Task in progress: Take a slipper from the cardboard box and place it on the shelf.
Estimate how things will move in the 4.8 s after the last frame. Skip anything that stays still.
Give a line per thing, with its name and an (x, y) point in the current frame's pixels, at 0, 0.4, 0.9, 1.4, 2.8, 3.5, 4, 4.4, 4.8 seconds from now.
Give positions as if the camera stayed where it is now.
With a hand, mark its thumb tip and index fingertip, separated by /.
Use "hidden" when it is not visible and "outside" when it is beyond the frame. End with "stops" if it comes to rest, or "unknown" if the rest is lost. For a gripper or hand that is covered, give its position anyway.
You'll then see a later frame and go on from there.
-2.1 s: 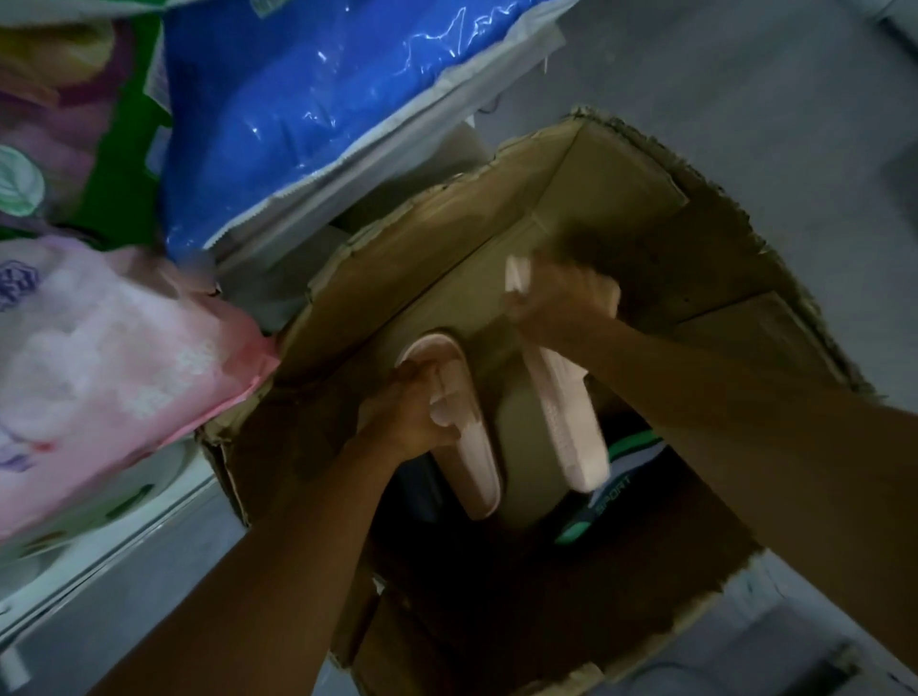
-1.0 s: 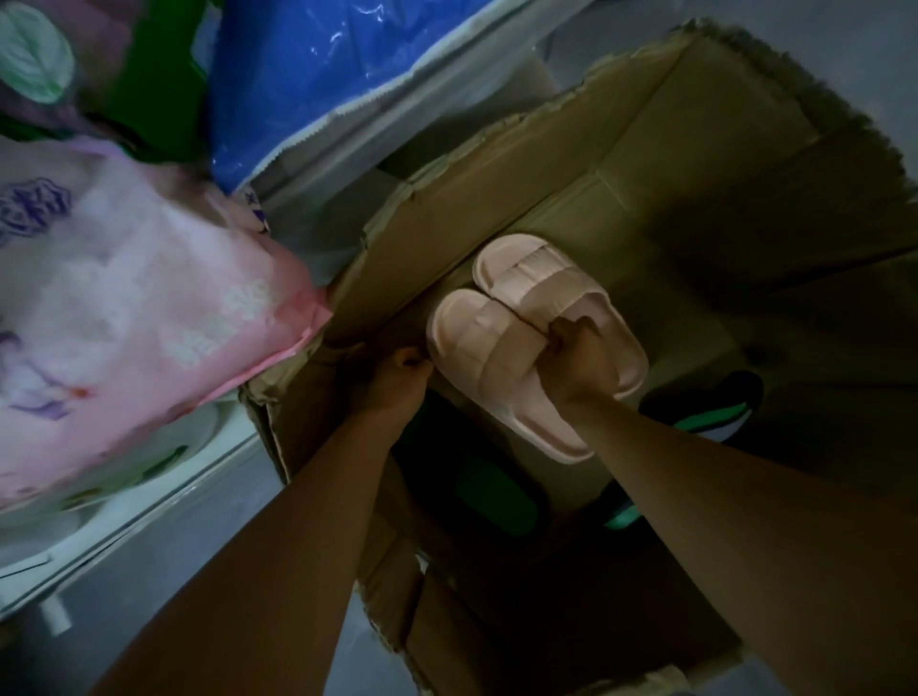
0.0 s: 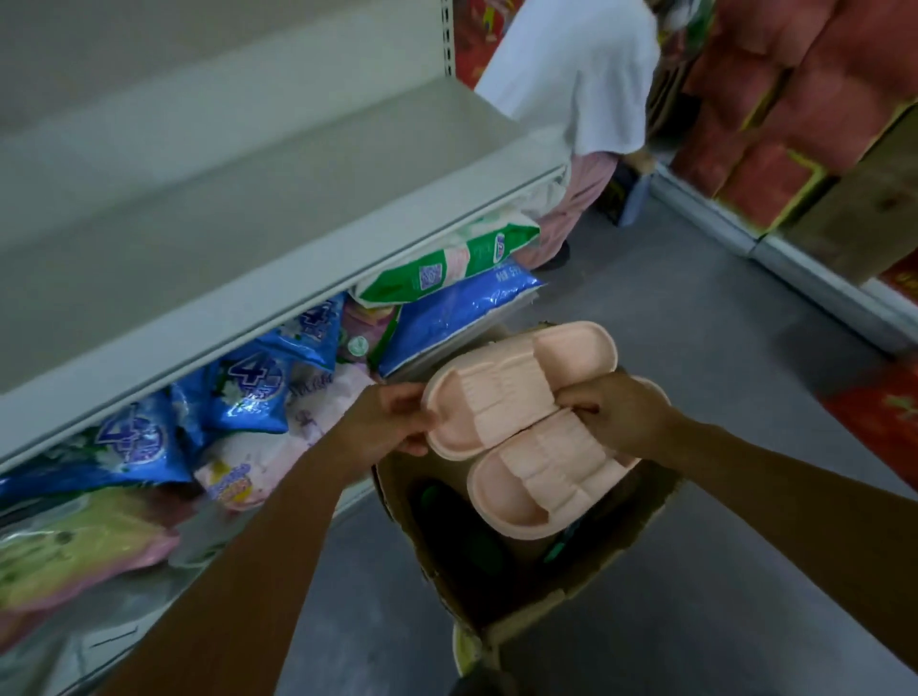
pair of pink slides: (524, 431) (503, 391) (280, 392) outside hidden outside outside outside hidden
left hand: (439, 419)/(442, 399) (412, 538)/(390, 455) outside unknown
right hand: (573, 408)/(549, 408) (519, 398)/(539, 407) outside/(29, 558) unknown

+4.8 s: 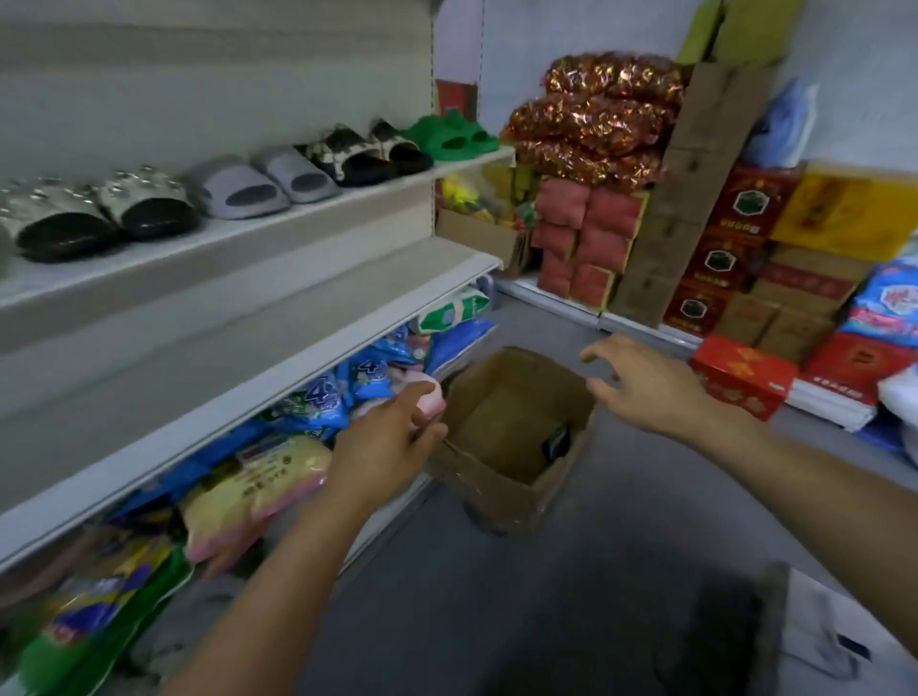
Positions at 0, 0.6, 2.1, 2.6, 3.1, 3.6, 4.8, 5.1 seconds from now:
pair of black and green slides: (555, 443) (555, 443) (510, 463) (499, 466) (496, 458) (500, 453) (515, 339) (507, 330)
left hand: (445, 424)/(435, 386) (509, 370)/(496, 359) (485, 464)/(472, 469) (480, 464)/(471, 471) (470, 460)/(467, 468) (465, 435)/(458, 438) (486, 368)/(481, 362) (481, 380)/(476, 367)
right hand: (586, 374)/(576, 352) (568, 354)/(566, 363) (537, 434)/(542, 420) (521, 442)/(523, 439) (498, 441)/(505, 446) (507, 433)/(505, 441) (512, 322)/(514, 328) (495, 318)/(499, 318)

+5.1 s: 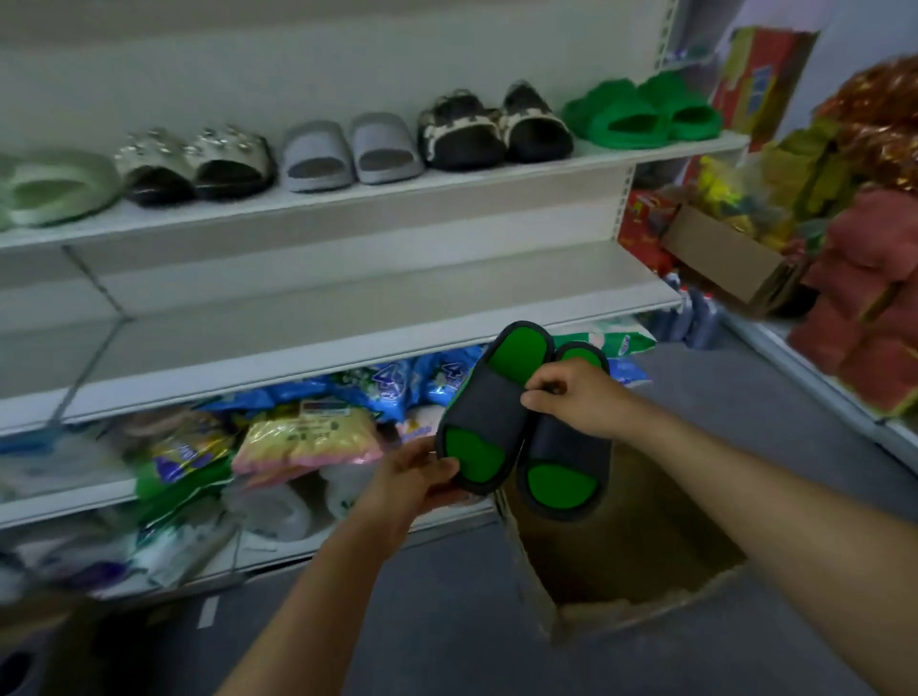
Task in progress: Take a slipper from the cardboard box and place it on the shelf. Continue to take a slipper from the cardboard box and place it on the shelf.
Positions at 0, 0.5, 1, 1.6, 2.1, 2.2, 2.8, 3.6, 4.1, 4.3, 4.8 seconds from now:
pair of black and green slides: (526, 423) (165, 435) outside outside outside outside outside outside outside outside hidden
left hand: (455, 472)/(461, 452) (17, 576)/outside outside outside outside outside outside outside outside outside outside
right hand: (520, 399)/(524, 402) (62, 426)/(92, 427) outside outside outside outside outside outside outside outside outside

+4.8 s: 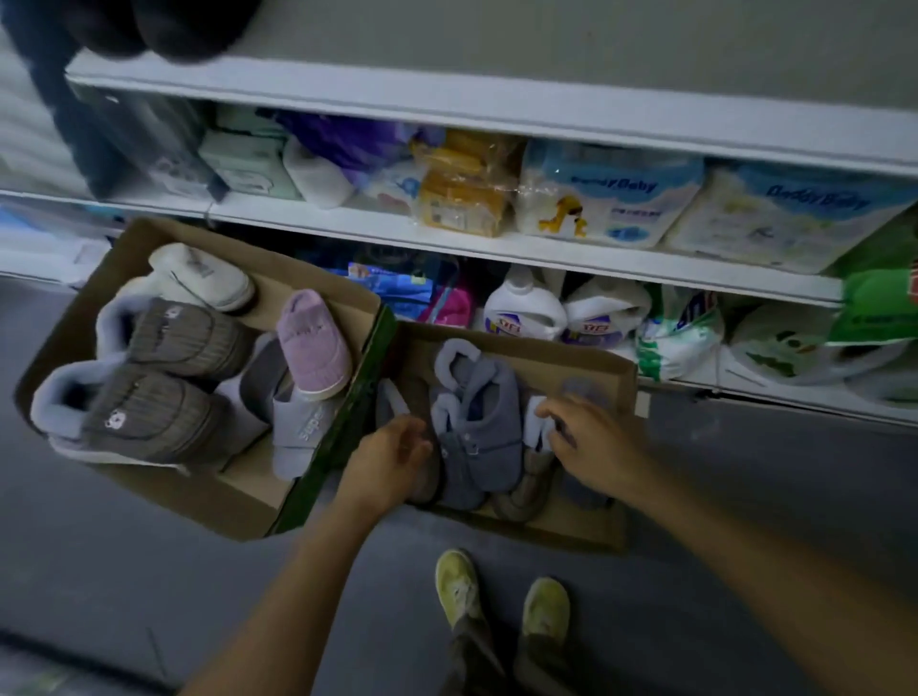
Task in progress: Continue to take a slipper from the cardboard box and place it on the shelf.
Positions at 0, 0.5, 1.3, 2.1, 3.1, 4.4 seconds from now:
lilac ribbed slipper: (313, 344) (313, 344) (306, 342) (297, 343) (267, 305) (185, 355)
lilac ribbed slipper: hidden hidden outside outside outside (50, 425)
pair of brown fur-lined slippers: (155, 376) (155, 376) (155, 376) (125, 369) (193, 396) (121, 402)
left hand: (424, 444)/(424, 430) (357, 415)/(356, 403) (173, 359)/(183, 353) (170, 376)/(181, 372) (189, 389)/(203, 381) (72, 404)/(61, 417)
right hand: (548, 426)/(535, 411) (437, 394)/(428, 385) (291, 345)/(275, 311) (265, 346)/(281, 331) (232, 277)/(237, 285) (149, 320)/(142, 320)

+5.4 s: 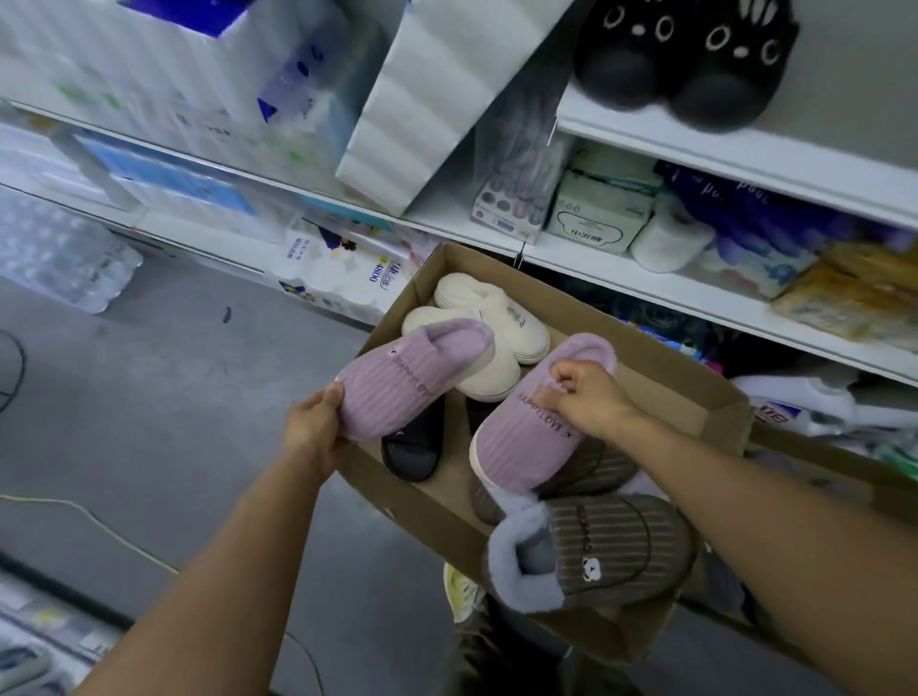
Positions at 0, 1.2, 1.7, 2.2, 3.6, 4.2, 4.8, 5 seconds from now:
lilac ribbed slipper: (538, 423) (738, 378) outside outside outside stops
lilac ribbed slipper: (412, 377) (694, 278) outside outside (854, 105) stops
left hand: (339, 386)/(345, 393) (575, 307)/(579, 279) (860, 248)/outside (889, 223)/(906, 138) (771, 180)/(781, 155) (466, 330)/(462, 324) (476, 374)/(461, 378) (469, 365)/(456, 369)
right hand: (538, 394)/(558, 395) (765, 276)/(771, 280) outside outside outside/(907, 126) (571, 326)/(554, 319) (507, 309)/(481, 293) (515, 313)/(497, 301)

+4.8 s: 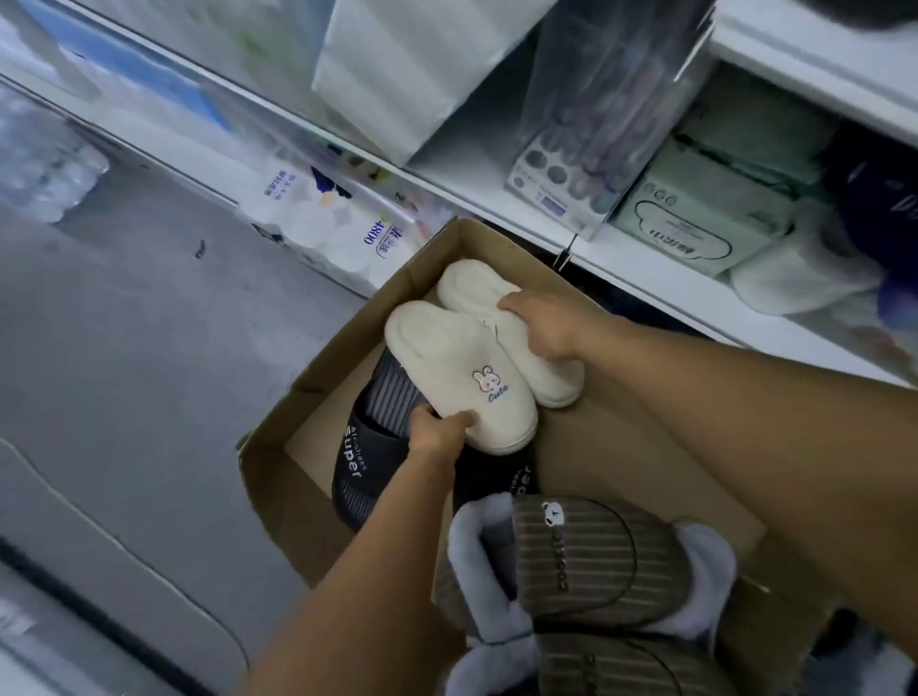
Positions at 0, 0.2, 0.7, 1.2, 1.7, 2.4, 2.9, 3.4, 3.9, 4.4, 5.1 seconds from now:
pair of cream bunny slippers: (485, 356) (488, 355) (530, 368) (742, 464) outside outside outside outside outside outside hidden
pair of brown fur-lined slippers: (581, 610) (581, 610) (581, 610) (581, 610) (581, 610) (581, 610) (581, 610) (581, 610) (581, 610) (581, 610) (577, 645)
left hand: (474, 414)/(453, 411) (466, 402)/(448, 401) (434, 401)/(439, 373) (610, 467)/(630, 433) outside outside outside outside outside outside outside
right hand: (534, 332)/(502, 299) (545, 340)/(522, 315) (609, 368)/(593, 336) (822, 445)/(796, 390) outside unknown

